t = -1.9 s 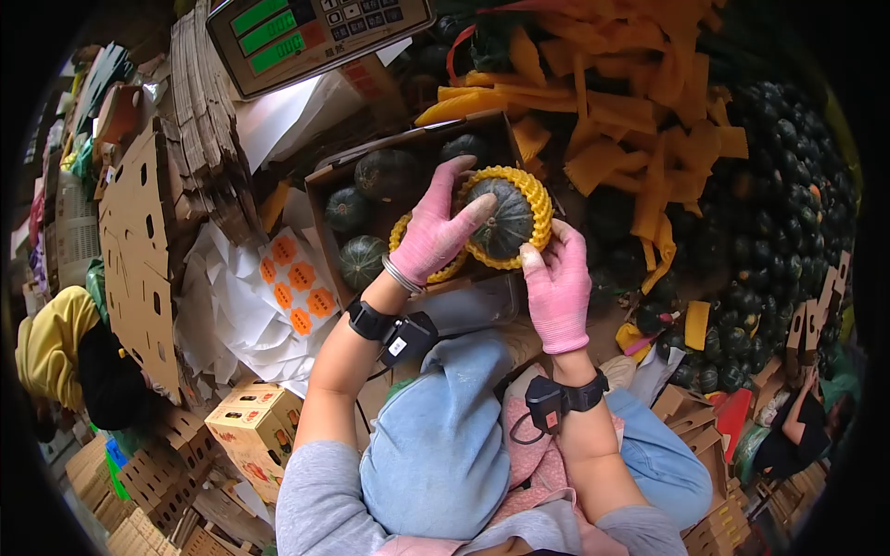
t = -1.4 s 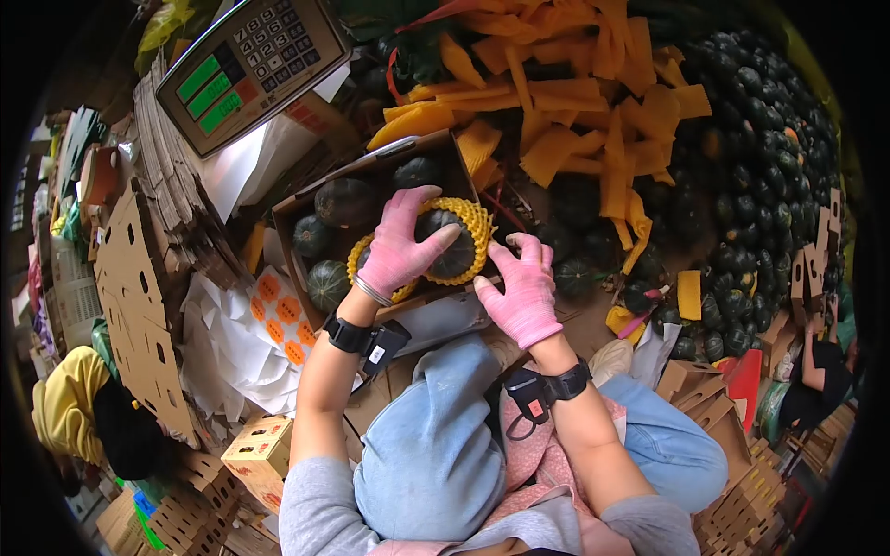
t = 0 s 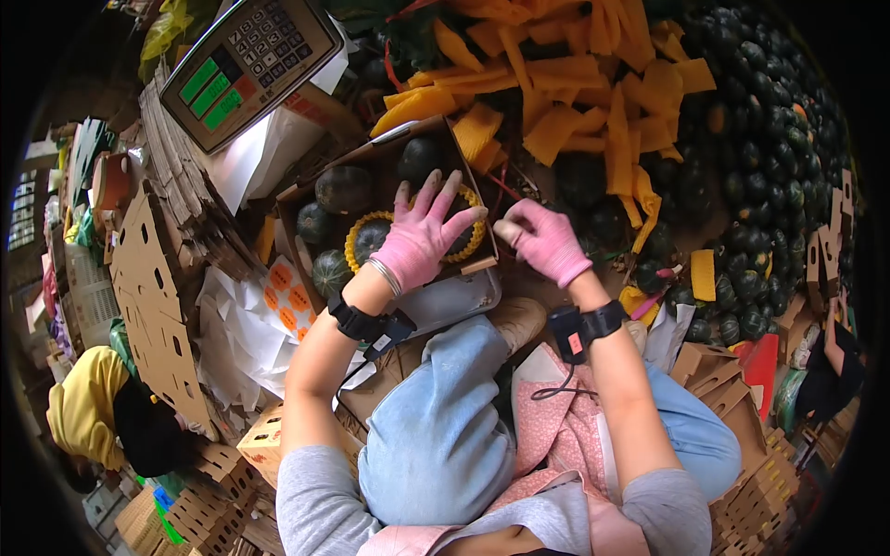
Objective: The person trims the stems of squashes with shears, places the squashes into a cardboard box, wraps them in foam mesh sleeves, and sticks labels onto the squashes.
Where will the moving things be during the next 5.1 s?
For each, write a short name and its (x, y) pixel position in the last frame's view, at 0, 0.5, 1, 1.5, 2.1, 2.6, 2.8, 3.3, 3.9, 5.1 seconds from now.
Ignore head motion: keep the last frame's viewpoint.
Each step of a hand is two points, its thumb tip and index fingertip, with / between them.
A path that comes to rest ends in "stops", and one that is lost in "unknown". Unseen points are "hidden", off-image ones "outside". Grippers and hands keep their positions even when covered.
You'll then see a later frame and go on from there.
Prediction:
green squash in yellow foam sleeve: (453, 227) (431, 209) stops
small dark green squash: (421, 158) (428, 154) hidden hidden hidden (436, 242) (436, 242) (436, 242) (407, 219) (400, 182)
yellow foam mesh sleeve: hidden (562, 122) (496, 234) (470, 246) (465, 257) (441, 325) (434, 313) (432, 237) (408, 219) (395, 178)
left hand: (432, 255)/(478, 208) (448, 176)/(413, 138) (514, 275)/(484, 250) (439, 231)/(457, 238) (462, 264)/(460, 247) (429, 351)/(439, 337) (403, 268)/(424, 275) (419, 219)/(426, 207) (381, 197)/(367, 174) (377, 171)/(379, 159)
right hand: (501, 230)/(511, 223) (557, 147)/(558, 145) (497, 262)/(507, 260) (516, 250)/(514, 234) (467, 261)/(459, 229) (460, 310)/(480, 299) (484, 334)/(470, 331) (470, 217)/(475, 207) (451, 190)/(446, 174) (416, 207)/(403, 154)

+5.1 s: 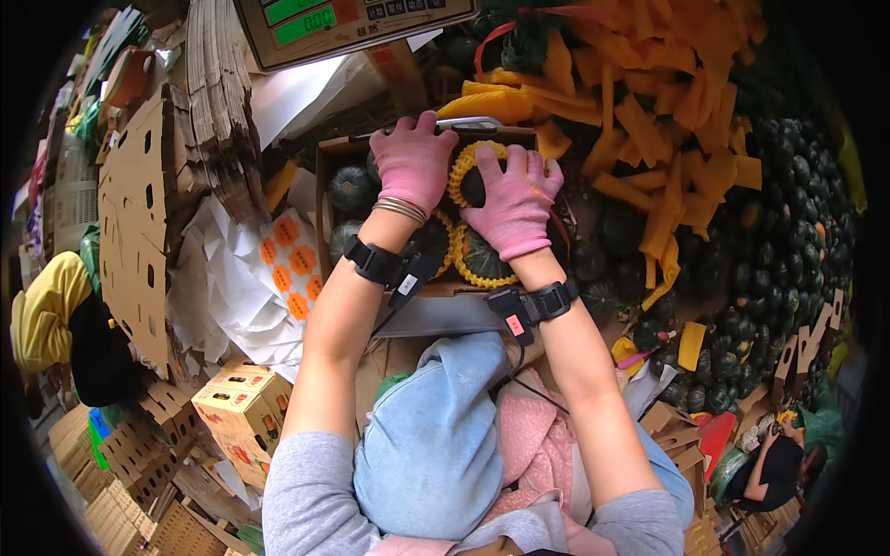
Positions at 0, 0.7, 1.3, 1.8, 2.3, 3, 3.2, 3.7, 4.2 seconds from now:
small dark green squash: (478, 181) (492, 167) stops
large dark green squash: (384, 164) (411, 166) (528, 217) (537, 215) (537, 215) (537, 215) (537, 215) (494, 239) (488, 237)
yellow foam mesh sleeve: (477, 175) (493, 166) stops
yellow foam mesh sleeve: hidden (622, 184) (588, 269) (559, 286) (544, 303) (500, 284) (507, 209) (484, 234) (485, 229)
left hand: (441, 156)/(446, 144) (418, 193)/(408, 137) (507, 280)/(506, 248) (543, 298)/(541, 287) (536, 296)/(545, 288) (477, 238)/(486, 243) (483, 186)/(480, 182) (461, 185)/(459, 186) (491, 269)/(483, 196)
right hand: (471, 207)/(482, 150) (612, 200)/(616, 173) (577, 286)/(603, 279) (547, 304)/(567, 301) (570, 325)/(564, 295) (577, 270)/(543, 263) (542, 182)/(551, 179) (537, 205)/(546, 201) (510, 260)/(514, 227)

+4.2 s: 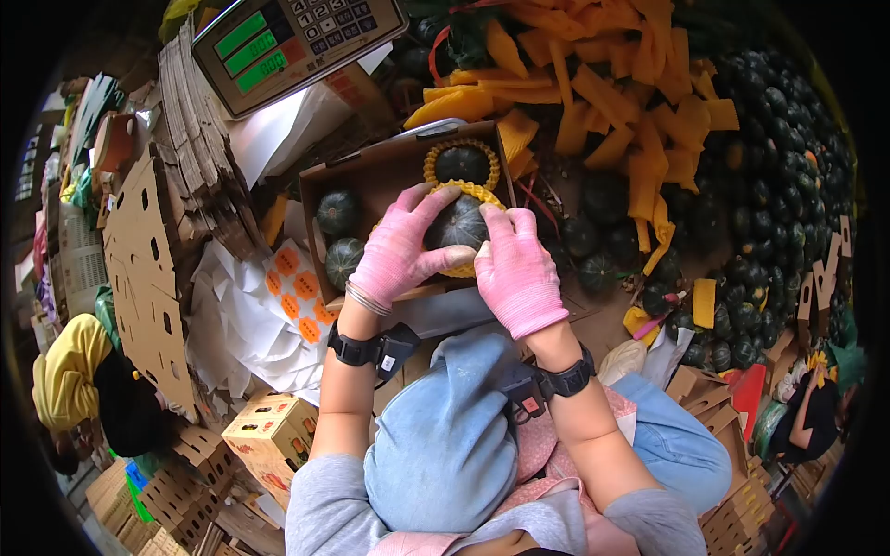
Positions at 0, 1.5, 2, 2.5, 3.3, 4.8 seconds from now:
large dark green squash: (458, 227) (472, 181) (395, 182) (408, 180) (396, 190) (396, 190)
small green squash: (338, 213) hidden hidden hidden (430, 174) (422, 178)
yellow foam mesh sleeve: (462, 222) (481, 181) (393, 183) (409, 179) (396, 192) (396, 192)
yellow foam mesh sleeve: (658, 249) (658, 249) (658, 249) (658, 249) (655, 280) (568, 259)
left hand: (472, 258)/(452, 192) (346, 194)/(351, 175) (351, 194)/(336, 175) (356, 233)/(344, 181) (403, 175)/(398, 161) (539, 254)/(545, 237)
right hand: (490, 246)/(489, 215) (444, 215)/(495, 134) (384, 217)/(374, 162) (385, 195)/(387, 162) (657, 287)/(662, 280) (595, 266)/(584, 231)

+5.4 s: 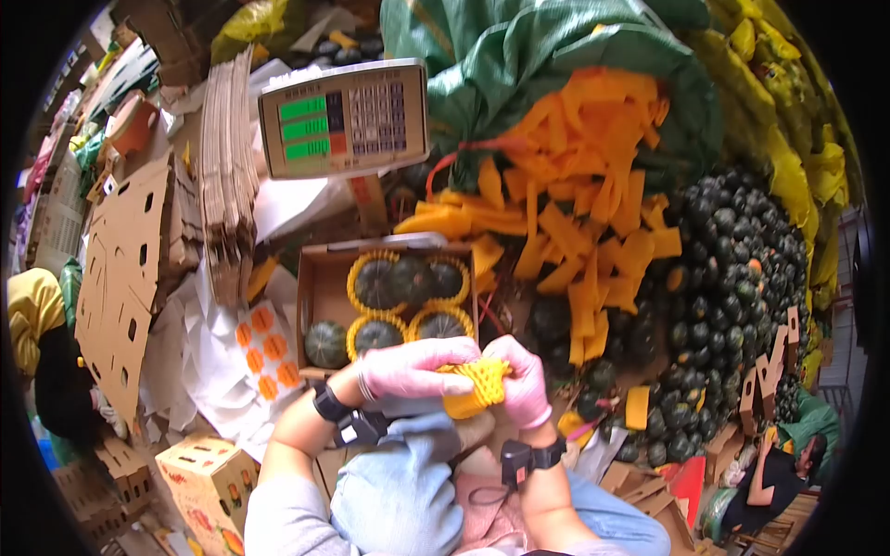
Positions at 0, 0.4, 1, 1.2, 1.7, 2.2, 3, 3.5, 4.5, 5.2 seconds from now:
small green squash: (412, 278) (412, 278) (412, 278) (380, 282) (382, 280) (331, 287) (331, 279) stops
striped green squash: (327, 343) (327, 343) (327, 343) (327, 343) (327, 343) (327, 343) (337, 339) (349, 318) (433, 270) (433, 270)
yellow foam mesh sleeve: (474, 386) (425, 348) (377, 273) (378, 277) (381, 282) (330, 290) (331, 280) stops
yellow foam mesh sleeve: (637, 407) (637, 407) (637, 407) (637, 407) (637, 407) (637, 407) (637, 407) (637, 407) (476, 333) (455, 365)
left hand: (472, 394)/(473, 387) (413, 339)/(419, 346) (358, 256)/(360, 254) (353, 254)/(357, 250) (372, 289)/(366, 261) (320, 312)/(336, 257) (332, 357)/(338, 312) (356, 338)/(363, 297) (480, 360)/(486, 343) (422, 351)/(433, 336)
right hand: (482, 375)/(484, 369) (479, 318)/(459, 320) (397, 249)/(402, 242) (401, 248)/(407, 244) (403, 289)/(401, 271) (350, 333)/(355, 304) (584, 340)/(586, 331) (636, 412)/(628, 417) (459, 363)/(489, 343) (469, 388)/(460, 372)

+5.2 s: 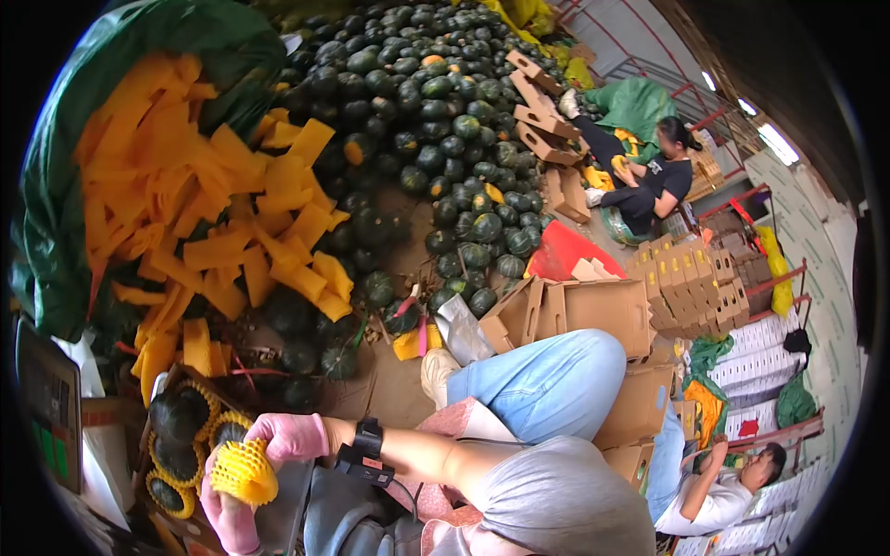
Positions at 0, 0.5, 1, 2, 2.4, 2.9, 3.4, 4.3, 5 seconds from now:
striped green squash: (179, 414) (179, 414) (179, 414) (218, 494) (213, 532) (209, 529) (209, 527) (210, 514) (220, 523)
yellow foam mesh sleeve: (245, 471) (295, 447) (183, 460) (209, 501) (202, 538) (202, 533) (202, 530) (205, 519) (222, 528)
left hand: (224, 486)/(221, 462) (282, 502)/(270, 484) (158, 473)/(163, 463) (195, 510)/(181, 493) (234, 552)/(172, 522) (220, 553)/(181, 510) (215, 547)/(180, 510) (233, 523)/(200, 501) outside
right hand: (268, 475)/(250, 473) (269, 450)/(271, 449) (172, 414)/(179, 422) (218, 480)/(204, 475) (241, 521)/(224, 511) (234, 516)/(215, 516) (229, 514)/(215, 515) (259, 512)/(232, 507) (258, 508)/(226, 504)

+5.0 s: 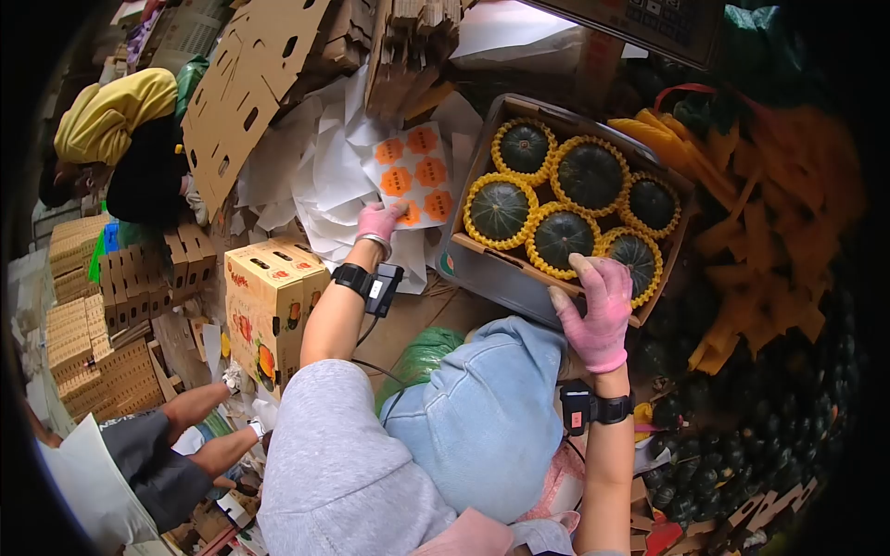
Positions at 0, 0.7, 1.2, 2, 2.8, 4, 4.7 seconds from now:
sheet of orange labels: (412, 177) (610, 166) (659, 180) (700, 314) (707, 381) (593, 378) (584, 377)
blank white backing sheet: hidden hidden (520, 93) (633, 166) (640, 129) stops
orange label sticker: hidden hidden hidden (707, 355) (693, 414) (638, 318) (631, 269)
left hand: (407, 201)/(400, 207) (556, 267)/(577, 229) (572, 214)/(577, 183) (654, 233)/(666, 186) (728, 321)/(741, 251) (563, 363)/(564, 370) (573, 357)/(575, 366)
right hand: (560, 292)/(575, 258) (638, 255)/(679, 228) (623, 317)/(666, 261) (712, 338)/(737, 310) (706, 398)/(720, 405) (649, 320)/(661, 294) (638, 263)/(661, 237)

